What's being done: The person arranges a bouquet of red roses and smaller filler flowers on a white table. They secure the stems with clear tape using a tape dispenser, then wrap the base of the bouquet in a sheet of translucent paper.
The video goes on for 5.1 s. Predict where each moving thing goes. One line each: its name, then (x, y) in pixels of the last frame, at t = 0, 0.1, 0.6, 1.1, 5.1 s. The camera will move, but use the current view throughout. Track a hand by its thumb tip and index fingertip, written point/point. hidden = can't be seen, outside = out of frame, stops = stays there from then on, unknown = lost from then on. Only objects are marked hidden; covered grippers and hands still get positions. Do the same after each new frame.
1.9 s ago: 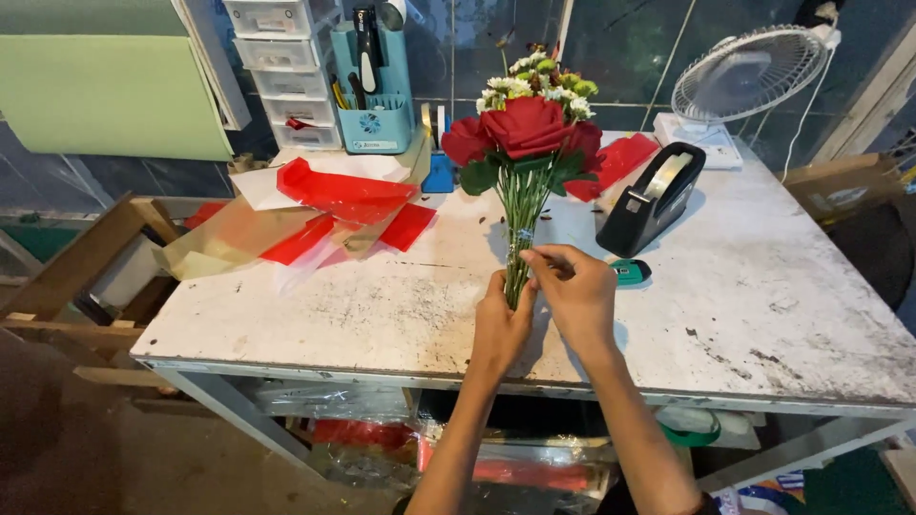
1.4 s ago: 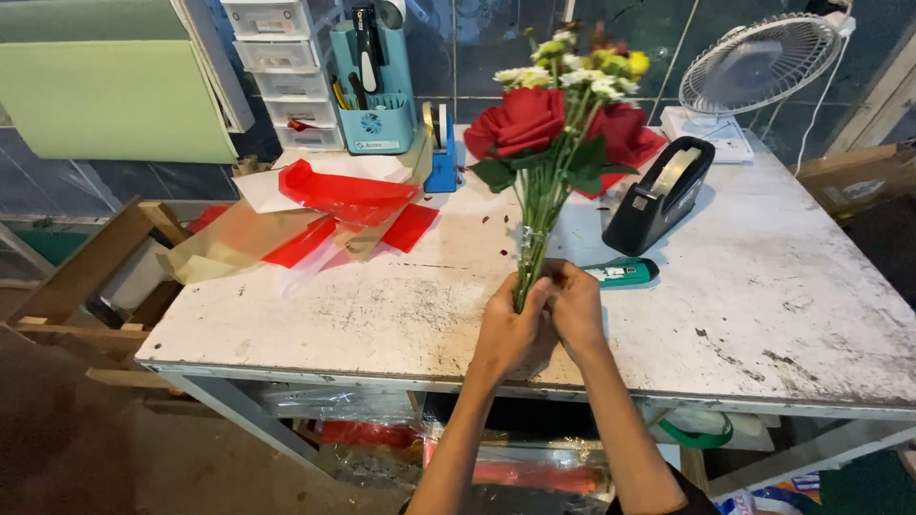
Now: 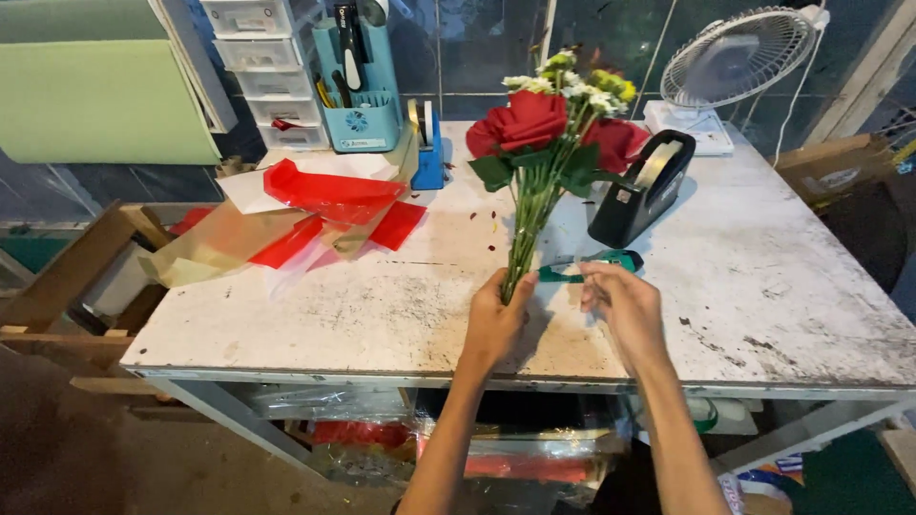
bouquet of red roses and filler flowers: (544, 157) (543, 157) (537, 156) (578, 174) (559, 165)
left hand: (539, 276)/(532, 299) (537, 276)/(531, 299) (534, 275)/(529, 280) (548, 285)/(538, 293) (547, 277)/(540, 292)
right hand: (596, 280)/(584, 268) (604, 296)/(597, 282) (560, 490)/(554, 483) (552, 473)/(542, 469) unknown

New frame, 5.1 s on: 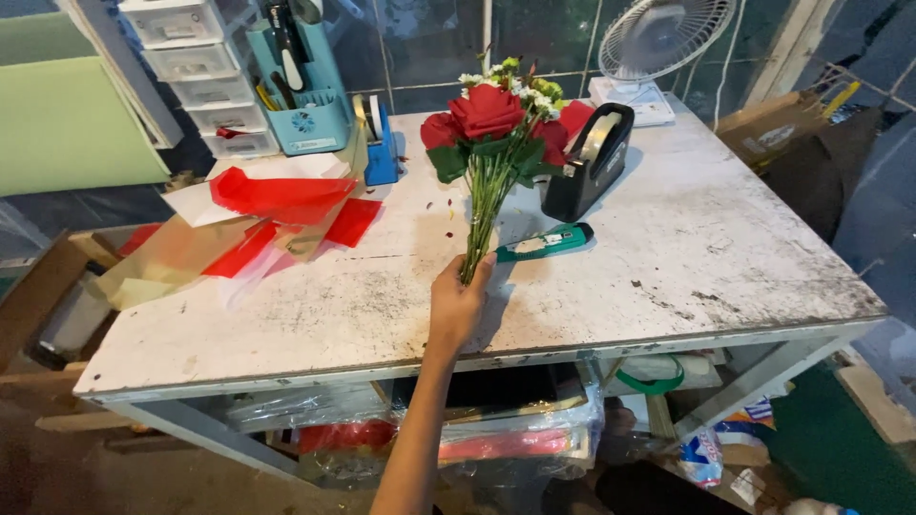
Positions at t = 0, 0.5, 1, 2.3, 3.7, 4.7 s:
bouquet of red roses and filler flowers: (494, 146) (492, 143) (506, 138) (542, 155) (401, 140) (436, 141)
left hand: (494, 257)/(491, 273) (490, 261)/(483, 269) (500, 273)/(476, 264) (511, 281)/(485, 267) (448, 273)/(463, 287) (461, 265)/(471, 285)

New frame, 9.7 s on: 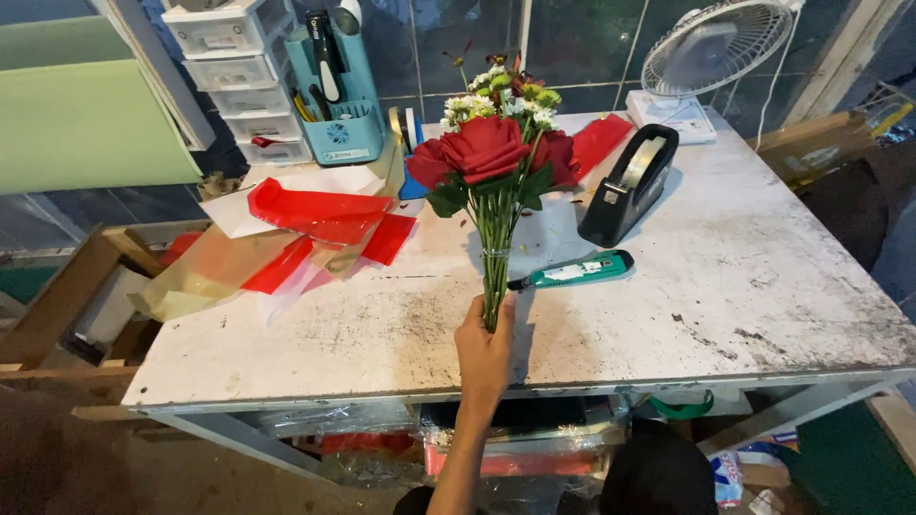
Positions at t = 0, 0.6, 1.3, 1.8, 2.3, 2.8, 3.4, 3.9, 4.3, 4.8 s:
bouquet of red roses and filler flowers: (491, 175) (489, 184) (532, 239) (453, 298) (458, 296) (446, 325) (437, 322) (472, 297) (487, 289) (546, 294)
green utility knife: (577, 270) (577, 270) (577, 270) (577, 270) (577, 270) (577, 270) (623, 296) (629, 313) (625, 366) (625, 366)
left hand: (511, 300)/(516, 316) (518, 318)/(521, 322) (600, 409)/(583, 387) (548, 435)/(622, 360) (520, 336)/(535, 319) (503, 339)/(516, 326) (488, 338)/(497, 323) (504, 321)/(516, 317) (517, 346)/(553, 324) outside/(574, 500)

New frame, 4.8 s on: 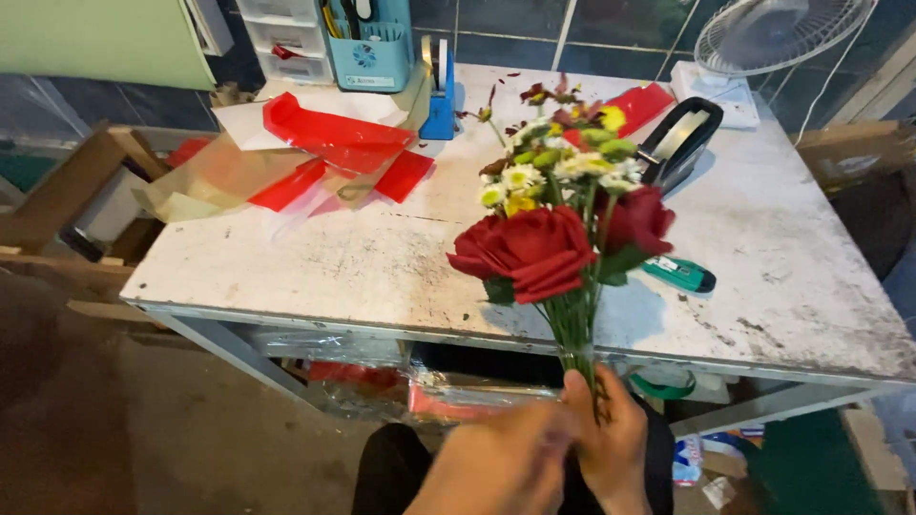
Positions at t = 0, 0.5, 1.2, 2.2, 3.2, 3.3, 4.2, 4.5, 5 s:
bouquet of red roses and filler flowers: (561, 246) (546, 272) (542, 270) (556, 272) (569, 282) (566, 282) (561, 277) stops
left hand: (554, 454)/(563, 434) (578, 395)/(576, 370) (546, 397)/(556, 387) (546, 405)/(553, 401) (552, 418)/(555, 379) (552, 419)/(564, 380) (547, 414)/(559, 390) stops
right hand: (573, 378)/(569, 389) (577, 420)/(590, 377) (582, 394)/(571, 377) (577, 378)/(573, 374) (576, 382)/(590, 370) (573, 387)/(587, 370) (567, 375)/(582, 361) (581, 379)/(592, 357) (554, 380)/(562, 366)

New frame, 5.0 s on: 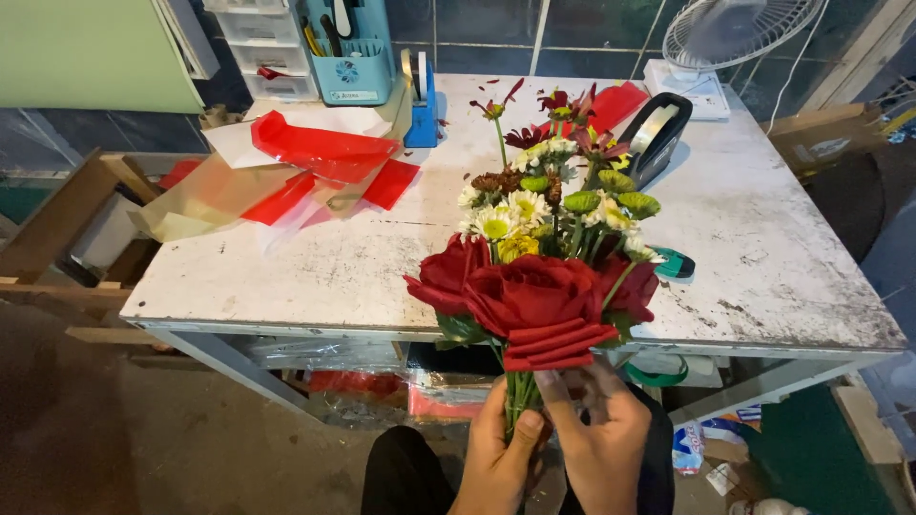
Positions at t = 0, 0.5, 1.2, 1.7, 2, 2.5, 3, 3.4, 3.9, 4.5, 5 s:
bouquet of red roses and filler flowers: (538, 275) (549, 275) (538, 277) (546, 279) (548, 278) (551, 279) (559, 285) (550, 285) (516, 291) (522, 318) (523, 323)
left hand: (531, 400)/(549, 374) (540, 411)/(554, 383) (517, 393)/(555, 388) (513, 393)/(531, 427) (514, 395)/(537, 418) (513, 398)/(532, 433) (518, 401)/(547, 390) (519, 399)/(546, 408) (498, 411)/(498, 447) (493, 425)/(513, 398) (498, 429)/(517, 412)
right hand: (541, 370)/(549, 356) (547, 376)/(573, 352) (534, 380)/(548, 370) (516, 387)/(528, 378) (527, 382)/(545, 371) (532, 381)/(546, 370) (534, 381)/(543, 399) (529, 380)/(543, 393) (629, 424)/(611, 434) (660, 330)/(662, 321) (639, 330)/(634, 307)

